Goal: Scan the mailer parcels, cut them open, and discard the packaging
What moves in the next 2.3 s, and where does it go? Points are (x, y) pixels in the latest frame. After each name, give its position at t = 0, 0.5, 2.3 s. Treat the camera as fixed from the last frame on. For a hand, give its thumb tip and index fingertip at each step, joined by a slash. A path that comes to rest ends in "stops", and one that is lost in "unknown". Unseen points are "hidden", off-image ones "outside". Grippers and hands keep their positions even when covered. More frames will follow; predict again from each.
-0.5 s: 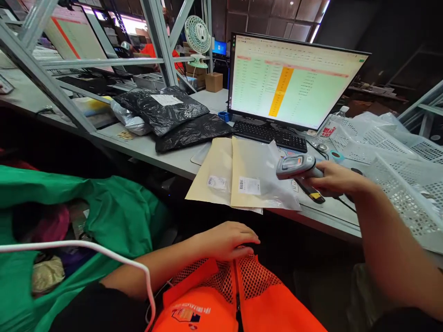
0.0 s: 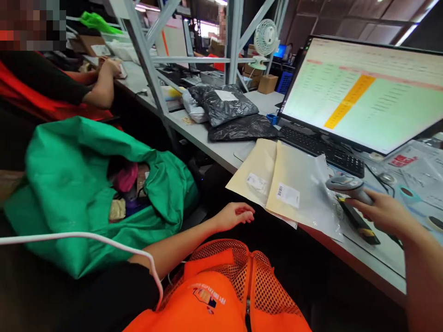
yellow and clear mailer envelopes: (285, 183) (281, 182) (260, 186)
gray barcode scanner: (348, 187) (347, 180) (375, 199)
left hand: (254, 215)/(254, 215) (255, 194)/(254, 193) (253, 188)/(247, 182)
right hand: (344, 199)/(351, 199) (345, 195)/(353, 199) (325, 158)/(331, 154)

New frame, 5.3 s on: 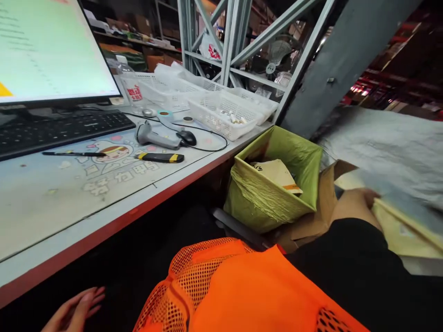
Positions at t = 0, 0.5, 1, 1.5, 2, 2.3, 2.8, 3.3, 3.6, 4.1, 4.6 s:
gray barcode scanner: (154, 136) (154, 136) (154, 136) (154, 136) (154, 136) (147, 138) (143, 134) (78, 132) (73, 142) (145, 131) (157, 134)

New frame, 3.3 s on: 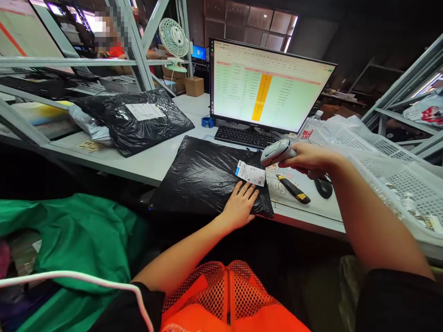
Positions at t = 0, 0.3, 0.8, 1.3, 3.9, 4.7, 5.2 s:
gray barcode scanner: (278, 153) (271, 156) (296, 161) (301, 168) stops
flat black mailer parcel: (211, 178) (212, 178) (213, 182) (212, 179) (270, 231) (249, 196) (217, 110)
black and yellow utility knife: (293, 189) (293, 189) (293, 189) (293, 189) (322, 201) (283, 163) (280, 172)
left hand: (255, 214)/(259, 192) (255, 215)/(258, 191) (254, 217)/(258, 192) (254, 217)/(258, 192) (225, 212)/(221, 211) (226, 156)/(226, 153) (109, 25)/(124, 39)
right hand: (277, 168)/(279, 166) (272, 169)/(272, 169) (292, 168)/(298, 164) (273, 153)/(278, 147) (309, 210)/(317, 207) (281, 162)/(290, 168) (279, 171)/(282, 174)

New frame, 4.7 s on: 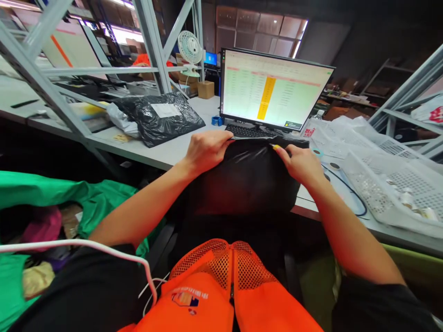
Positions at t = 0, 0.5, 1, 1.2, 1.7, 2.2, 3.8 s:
flat black mailer parcel: (249, 175) (225, 105) (225, 139) (221, 140) (223, 142) (228, 148) (213, 149)
black and yellow utility knife: (278, 149) (279, 162) hidden hidden hidden (282, 177) (282, 177)
left hand: (231, 139)/(232, 139) (162, 49)/(166, 55) (199, 111)/(196, 110) (214, 118)/(210, 111) (220, 114)/(219, 121) (221, 120)/(219, 120) (206, 102)/(204, 97)
right hand: (277, 148)/(286, 156) (278, 161)/(282, 166) (256, 138)/(253, 127) (228, 135)/(224, 115) (230, 137)/(225, 115) (229, 138)/(227, 142) (219, 157)/(225, 154)

